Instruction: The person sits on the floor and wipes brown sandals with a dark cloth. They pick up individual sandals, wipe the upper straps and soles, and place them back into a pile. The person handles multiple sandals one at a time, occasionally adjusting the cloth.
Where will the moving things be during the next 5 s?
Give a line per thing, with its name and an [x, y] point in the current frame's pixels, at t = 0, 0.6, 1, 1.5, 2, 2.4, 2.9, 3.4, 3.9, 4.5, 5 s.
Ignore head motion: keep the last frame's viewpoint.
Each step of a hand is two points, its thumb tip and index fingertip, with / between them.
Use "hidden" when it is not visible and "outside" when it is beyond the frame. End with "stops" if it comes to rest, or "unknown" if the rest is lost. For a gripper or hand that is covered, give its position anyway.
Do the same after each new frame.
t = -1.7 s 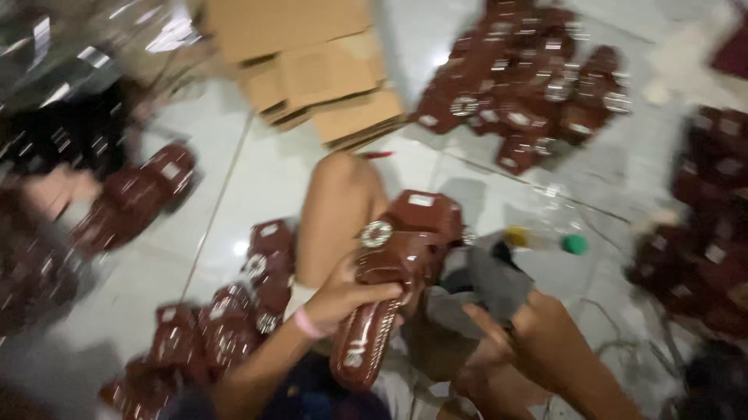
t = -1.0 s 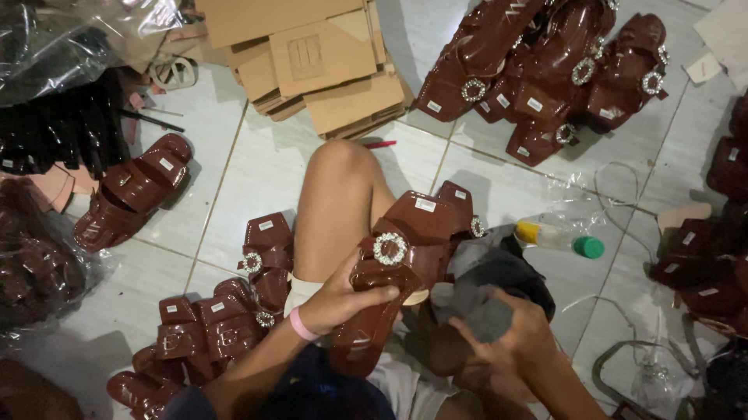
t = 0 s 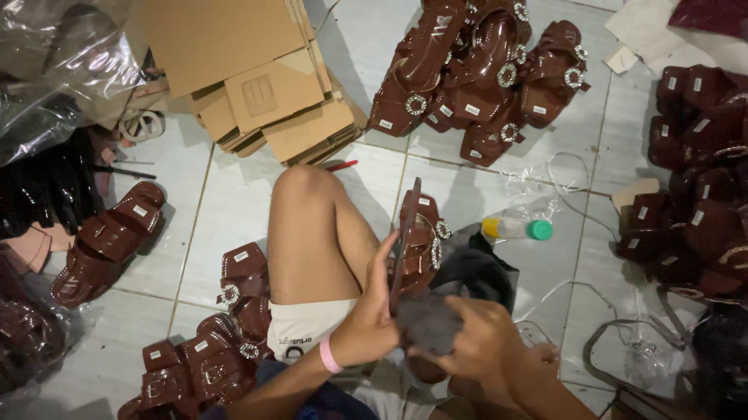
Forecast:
brown sandal with rhinestone buckle: [404, 262] [406, 272] [423, 264] [415, 270] [386, 234] [390, 227] [378, 230] [329, 278] [437, 287] [448, 287] [377, 273]
dark gray cloth: [458, 297] [466, 288] [482, 286] [488, 289] [490, 284] [503, 292] [483, 288] [470, 289] [501, 297] [483, 308] [484, 292]
left hand: [410, 317]/[396, 231] [408, 318]/[393, 241] [417, 313]/[411, 233] [414, 308]/[418, 277] [513, 331]/[527, 351] [519, 339]/[526, 354] [536, 353]/[537, 359] [328, 281]/[319, 255] [441, 313]/[441, 273] [440, 317]/[443, 270] [385, 285]/[371, 247]
right hand: [420, 344]/[434, 316] [435, 314]/[442, 297] [453, 314]/[465, 297] [439, 339]/[456, 322] [436, 313]/[443, 298] [452, 319]/[451, 297] [449, 331]/[454, 315] [467, 329]/[493, 332] [475, 333]/[486, 319] [461, 344]/[473, 324] [508, 309]/[521, 314]

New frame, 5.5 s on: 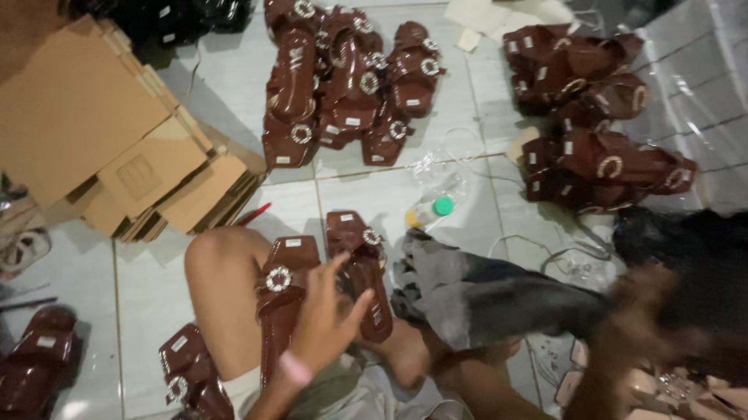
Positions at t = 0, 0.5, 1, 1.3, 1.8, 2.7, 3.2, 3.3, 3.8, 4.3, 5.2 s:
brown sandal with rhinestone buckle: [286, 306] [286, 306] [286, 306] [286, 306] [286, 306] [286, 306] [294, 267] [300, 249] [344, 262] [188, 325] hidden
brown sandal with rhinestone buckle: [361, 274] [358, 267] [379, 276] [398, 272] [423, 273] [399, 345] [392, 324] [395, 310] [401, 306] [181, 344] hidden
dark gray cloth: [497, 297] [450, 274] [459, 277] [490, 283] [474, 273] [448, 278] [449, 268] [450, 265] [455, 267] [445, 276] [446, 265]
small bottle with green cap: [428, 212] [430, 212] [544, 234] [598, 261] [493, 215] stops
left hand: [363, 299]/[334, 258] [372, 269]/[328, 232] [382, 290]/[376, 252] [400, 302]/[379, 244] [422, 320]/[398, 256] [361, 367]/[378, 311] [290, 269]/[279, 251] [311, 261]/[289, 244] [361, 270]/[340, 249] [191, 324]/[167, 292] [364, 120]/[347, 47]
right hand: [594, 277]/[598, 274] [426, 228]/[446, 208] [575, 234]/[560, 230] [626, 273]/[608, 261] [490, 215]/[512, 225] [446, 315]/[441, 295] [454, 305]/[451, 287] [457, 301]/[454, 283] [443, 292]/[442, 273] [447, 289]/[439, 302] [440, 290]/[443, 281]

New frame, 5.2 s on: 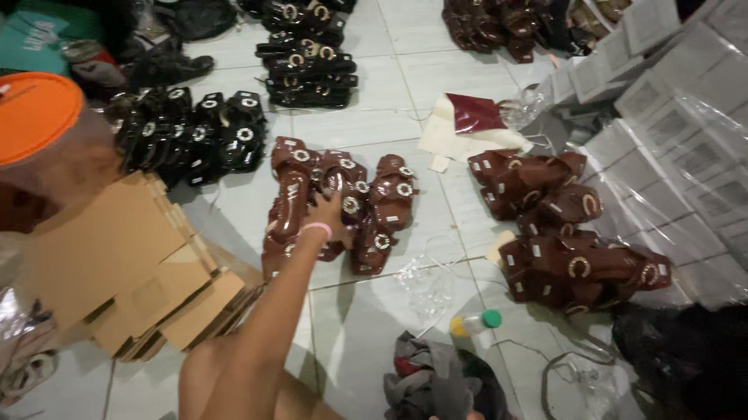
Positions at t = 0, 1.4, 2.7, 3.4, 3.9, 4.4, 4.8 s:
dark gray cloth: [442, 379] [448, 399] [436, 389] [426, 392] stops
brown sandal with rhinestone buckle: [337, 198] outside [359, 371] [365, 374] [362, 367] [363, 374] [366, 367]
brown sandal with rhinestone buckle: [338, 166] outside hidden [390, 316] stops
left hand: [353, 239]/[337, 183] outside [315, 350]/[359, 323] [331, 350]/[364, 319] [329, 345]/[336, 313] [335, 352]/[339, 322] [342, 363]/[340, 330]
right hand: [438, 409]/[441, 398] [481, 413]/outside [418, 414]/[420, 385] outside/[421, 419] outside outside/[418, 416] outside

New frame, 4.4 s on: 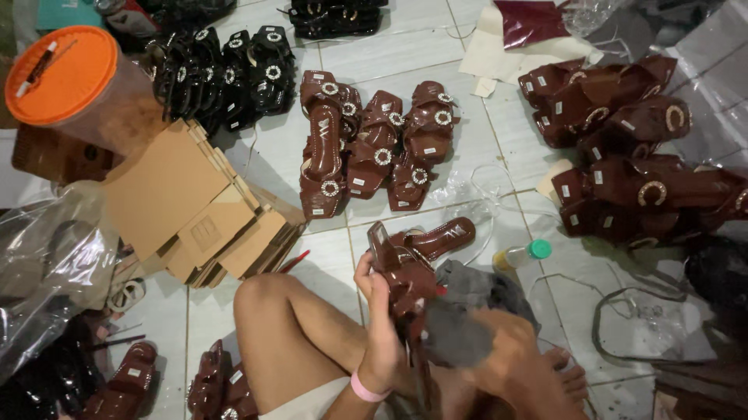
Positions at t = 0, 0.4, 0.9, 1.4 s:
brown sandal with rhinestone buckle: [404, 297] [407, 290] [408, 303] [425, 286]
left hand: [375, 276]/[380, 249] [383, 286]/[380, 257] [380, 287]/[382, 260] [383, 315]/[412, 259]
right hand: [462, 352]/[462, 338] [449, 359]/[454, 343] [462, 345]/[461, 320] [453, 364]/[453, 341]

